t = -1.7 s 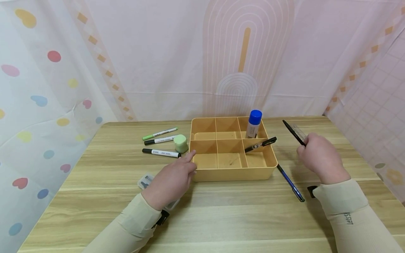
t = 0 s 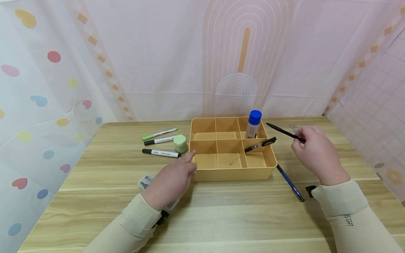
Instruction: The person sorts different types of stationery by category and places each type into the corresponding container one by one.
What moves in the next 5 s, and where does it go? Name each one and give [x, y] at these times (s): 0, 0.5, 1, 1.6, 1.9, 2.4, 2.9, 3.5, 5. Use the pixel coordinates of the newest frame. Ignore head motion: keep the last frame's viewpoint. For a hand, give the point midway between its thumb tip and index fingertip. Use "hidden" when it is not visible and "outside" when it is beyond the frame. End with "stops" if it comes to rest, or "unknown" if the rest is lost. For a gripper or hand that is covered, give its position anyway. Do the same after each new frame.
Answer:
black pen: [288, 134] [285, 135] [282, 138] [279, 142] [278, 143] [275, 145] [272, 148] [269, 149] [263, 150]
right hand: [286, 140] [285, 140] [283, 141] [281, 143] [281, 143] [277, 145] [275, 145] [271, 146] [267, 148]

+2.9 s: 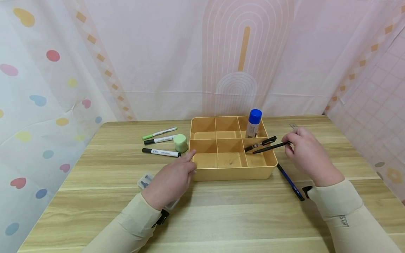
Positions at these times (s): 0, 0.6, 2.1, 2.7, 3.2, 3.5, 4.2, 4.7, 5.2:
black pen: [272, 148] [270, 149] [263, 149] stops
right hand: [275, 145] [271, 145] [267, 148] [262, 148] [261, 146] [262, 144] stops

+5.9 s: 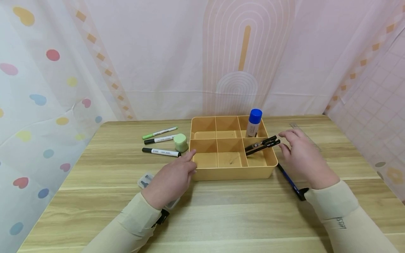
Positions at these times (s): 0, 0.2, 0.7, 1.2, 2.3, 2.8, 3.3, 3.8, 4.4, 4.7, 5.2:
right hand: [270, 140] [274, 138] [279, 146] [279, 154] [278, 180] [279, 182] [281, 182] stops

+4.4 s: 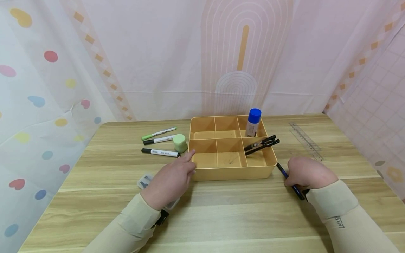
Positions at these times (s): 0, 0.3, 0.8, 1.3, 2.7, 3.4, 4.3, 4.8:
blue pen with black grip: [290, 181] [290, 181] [291, 182] [291, 182] hidden [292, 170] [295, 154] [297, 147]

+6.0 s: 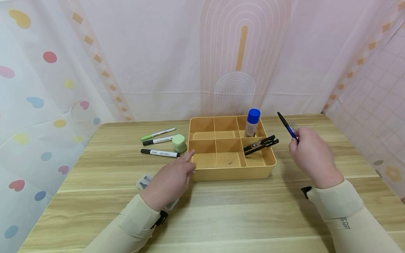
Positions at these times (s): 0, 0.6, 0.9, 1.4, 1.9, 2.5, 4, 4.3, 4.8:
blue pen with black grip: [294, 136] [287, 133] [284, 134] [280, 136] [277, 138] [273, 142] [268, 151] [267, 152] [265, 153]
right hand: [284, 140] [280, 137] [278, 137] [275, 137] [273, 139] [269, 143] [264, 148] stops

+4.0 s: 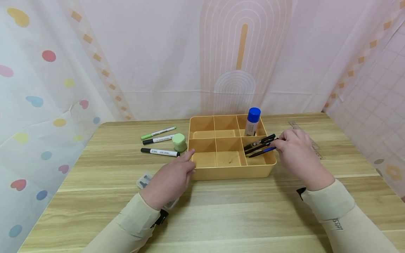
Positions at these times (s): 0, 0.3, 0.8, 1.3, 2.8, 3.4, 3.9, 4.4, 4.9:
right hand: [264, 147] [263, 148] [262, 148] [262, 149] [257, 149] [257, 149] [258, 145] [258, 145] [263, 138]

